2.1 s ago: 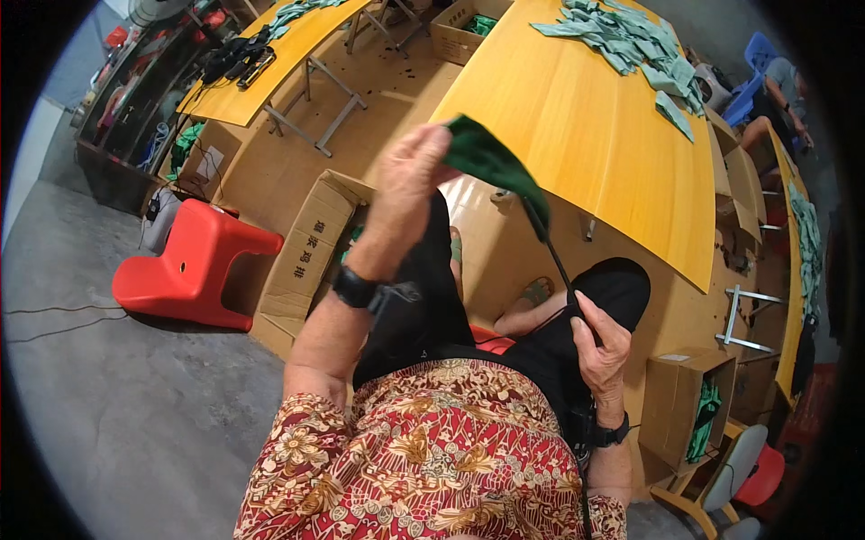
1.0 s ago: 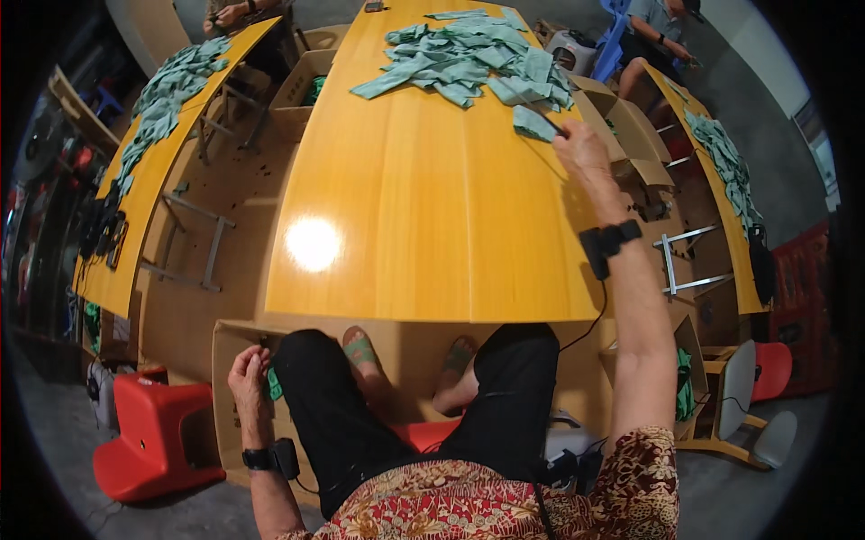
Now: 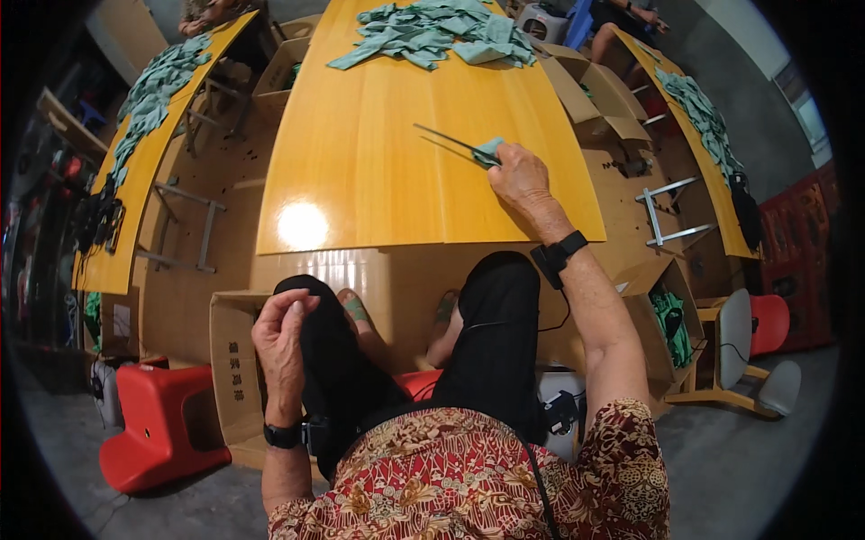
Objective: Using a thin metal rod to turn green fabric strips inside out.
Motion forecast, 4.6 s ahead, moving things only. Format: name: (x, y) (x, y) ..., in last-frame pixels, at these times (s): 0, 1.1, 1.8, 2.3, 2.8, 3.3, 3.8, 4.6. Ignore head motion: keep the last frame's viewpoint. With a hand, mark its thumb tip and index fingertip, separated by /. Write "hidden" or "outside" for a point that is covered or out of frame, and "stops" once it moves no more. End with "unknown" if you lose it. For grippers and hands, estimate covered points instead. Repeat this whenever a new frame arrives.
thin black metal rod: (458, 143) (390, 285) (401, 273) (400, 263) (403, 271) (400, 268) (388, 287) (389, 275)
green fabric strip: (488, 153) (422, 338) (399, 318) (401, 312) (402, 310) (400, 330) (395, 310) (403, 324)
left hand: (296, 303)/(303, 292) (399, 309)/(412, 309) (407, 327)/(408, 322) (399, 317)/(401, 319) (410, 324)/(401, 302) (413, 328)/(407, 316) (395, 331)/(392, 325) (397, 320)/(395, 314)
right hand: (497, 164)/(502, 158) (427, 330)/(425, 321) (419, 330)/(426, 328) (423, 323)/(428, 324) (418, 325)/(421, 324) (424, 322)/(423, 322) (414, 335)/(418, 328) (409, 318)/(413, 312)

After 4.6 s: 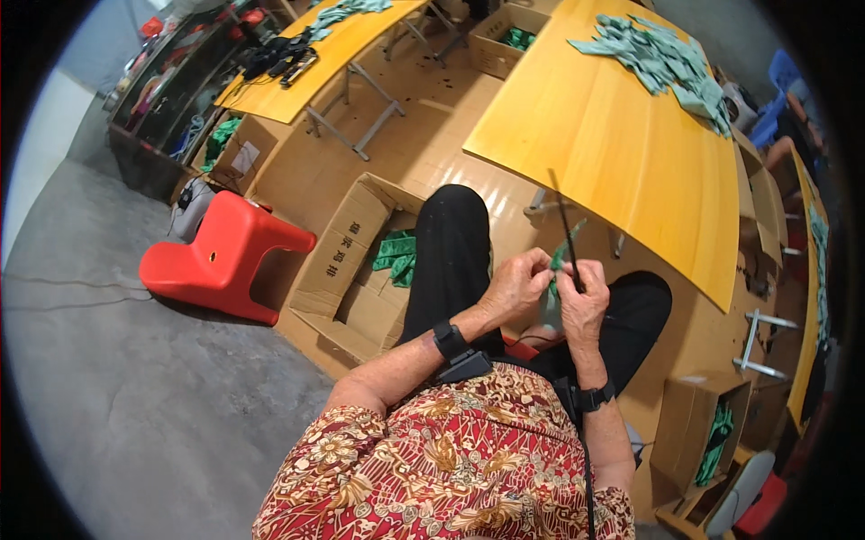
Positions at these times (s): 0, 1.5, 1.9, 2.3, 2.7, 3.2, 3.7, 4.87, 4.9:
thin black metal rod: (566, 229) (578, 222) (582, 222) (584, 222) (587, 219) (561, 224) (557, 229) (566, 220) (563, 219)
green fabric strip: (556, 277) (547, 270) (544, 284) (544, 282) (553, 275) (545, 288) (545, 296) (543, 270) (544, 268)
left hand: (549, 273)/(547, 268) (546, 262)/(542, 261) (547, 265)/(546, 265) (549, 262)/(548, 258) (555, 265)/(555, 251) (548, 262)/(552, 264) (540, 270)/(544, 283) (540, 275)/(541, 275) (540, 276)/(541, 277)
right hand: (563, 275)/(568, 271) (564, 270)/(566, 270) (560, 272)/(558, 273) (560, 274)/(558, 276) (565, 273)/(564, 276) (564, 277)/(571, 277) (554, 278)/(558, 283) (550, 277)/(550, 280) (550, 277)/(549, 279)

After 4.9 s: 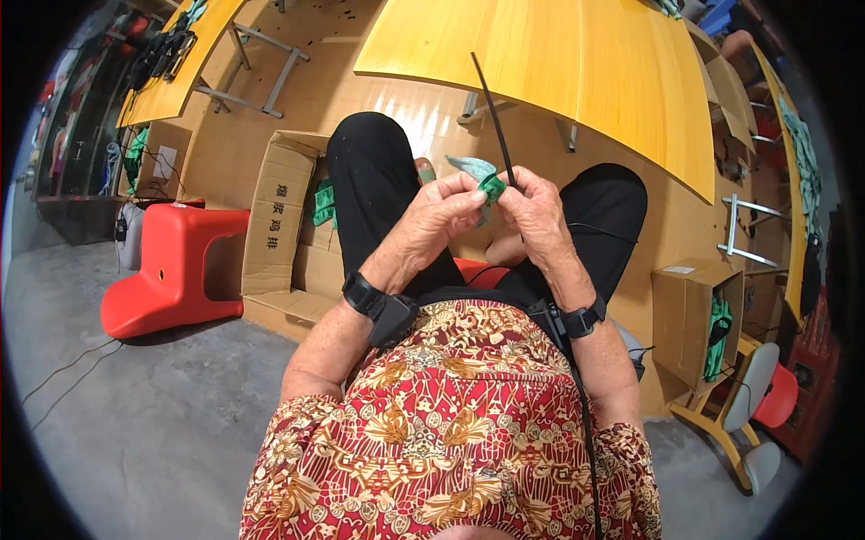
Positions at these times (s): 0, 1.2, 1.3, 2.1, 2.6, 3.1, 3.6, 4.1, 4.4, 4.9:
thin black metal rod: (495, 120) (471, 136) (468, 135) (515, 103) (526, 91) (520, 94) (521, 97) (580, 105) (548, 111) (487, 157)
green fabric strip: (484, 182) (479, 196) (476, 196) (483, 203) (493, 186) (470, 190) (482, 192) (480, 193) (487, 209) (493, 226)
left hand: (480, 193)/(481, 193) (475, 195)/(473, 195) (480, 197)/(483, 200) (481, 187)/(474, 164) (477, 165)/(458, 135) (459, 164)/(446, 148) (477, 169)/(474, 158) (496, 174)/(492, 155) (503, 186)/(495, 167) (511, 203)/(502, 183)
right hand: (494, 191)/(494, 194) (488, 202)/(492, 198) (485, 203)/(489, 199) (500, 176)/(505, 164) (508, 171)/(508, 164) (497, 176)/(495, 163) (494, 182)/(508, 178) (520, 183)/(514, 179) (520, 191)/(527, 181) (526, 212)/(537, 203)

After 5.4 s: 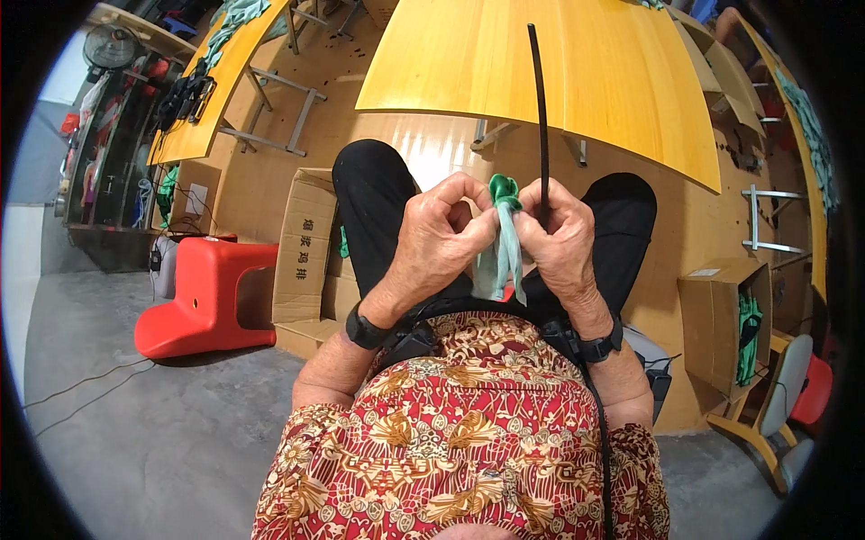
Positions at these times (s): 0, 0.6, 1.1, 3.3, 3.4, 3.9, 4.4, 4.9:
thin black metal rod: (542, 124) (488, 144) (540, 126) (488, 134) (512, 118) (510, 209) (517, 209) (503, 210)
green fabric strip: (503, 235) (485, 232) (495, 226) (495, 224) (498, 207) (470, 186) (475, 178) (470, 176)
left hand: (496, 223)/(486, 216) (490, 218)/(482, 198) (492, 201)/(484, 195) (502, 207)/(499, 201) (495, 199)/(497, 198) (457, 167)/(461, 158) (467, 174)/(462, 158) (462, 181)/(454, 157)
right hand: (513, 216)/(525, 217) (504, 221)/(515, 212) (510, 202)/(516, 197) (518, 193)/(522, 184) (523, 186)/(517, 176) (567, 268)/(554, 238) (568, 269)/(557, 236) (537, 256)/(522, 232)

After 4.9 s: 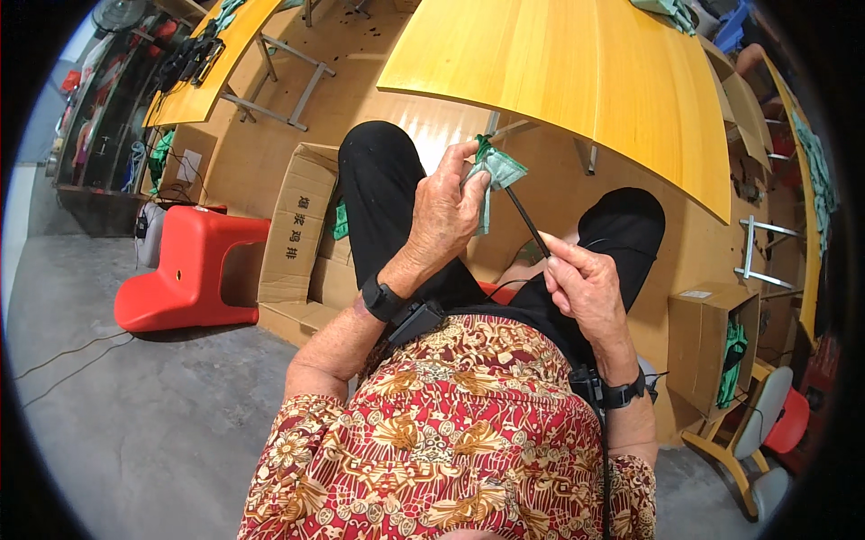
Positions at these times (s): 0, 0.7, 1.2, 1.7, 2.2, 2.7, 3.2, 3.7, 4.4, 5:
thin black metal rod: (523, 212) (512, 191) (511, 191) (510, 193) (516, 179) (515, 179) (514, 180) (500, 179) (512, 177) (493, 193)
green fabric strip: (493, 171) (486, 151) (473, 145) (473, 155) (484, 124) (488, 121) (489, 129) (463, 137) (440, 143) (454, 133)
left hand: (485, 176)/(478, 150) (486, 157)/(479, 134) (458, 118)/(457, 111) (454, 101)/(493, 110) (490, 118)/(488, 119) (469, 113)/(465, 101) (469, 123)/(467, 115) (456, 137)/(446, 119) (418, 110)/(456, 112) (429, 111)/(462, 110)
right hand: (553, 262)/(539, 237) (536, 247)/(526, 217) (540, 253)/(530, 219) (537, 259)/(527, 222) (537, 240)/(530, 203) (540, 242)/(533, 202) (542, 237)/(531, 201) (530, 235)/(518, 198) (559, 260)/(550, 221) (539, 267)/(524, 223)

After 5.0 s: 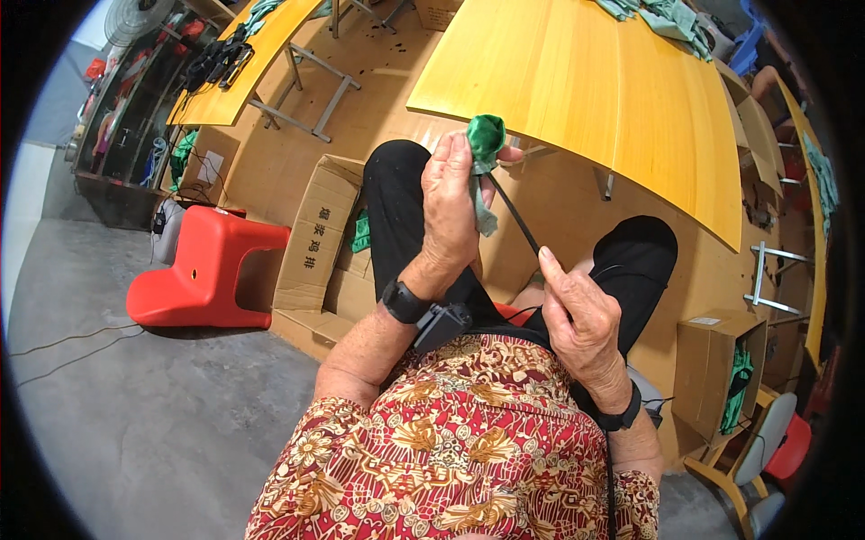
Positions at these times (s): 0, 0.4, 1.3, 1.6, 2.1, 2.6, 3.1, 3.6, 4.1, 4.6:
thin black metal rod: (518, 219) (525, 203) (531, 181) (527, 183) (533, 192) (549, 181) (562, 199) (550, 207) (547, 207) (556, 206)
green fabric strip: (484, 159) (493, 147) (505, 130) (495, 149) (504, 148) (518, 150) (527, 163) (512, 166) (513, 173) (518, 172)
left hand: (461, 137)/(492, 137) (476, 143)/(498, 134) (510, 146)/(519, 142) (483, 146)/(515, 132) (524, 148)/(500, 109) (536, 167)/(536, 140) (542, 185)/(548, 177) (503, 147)/(508, 134) stops
right hand: (557, 291)/(546, 250) (558, 274)/(552, 236) (554, 245)/(548, 204) (554, 247)/(547, 205) (557, 269)/(552, 226) (569, 238)/(568, 200) (579, 253)/(572, 216) (574, 257)/(566, 224) (570, 248)/(564, 217) (576, 247)/(571, 217)

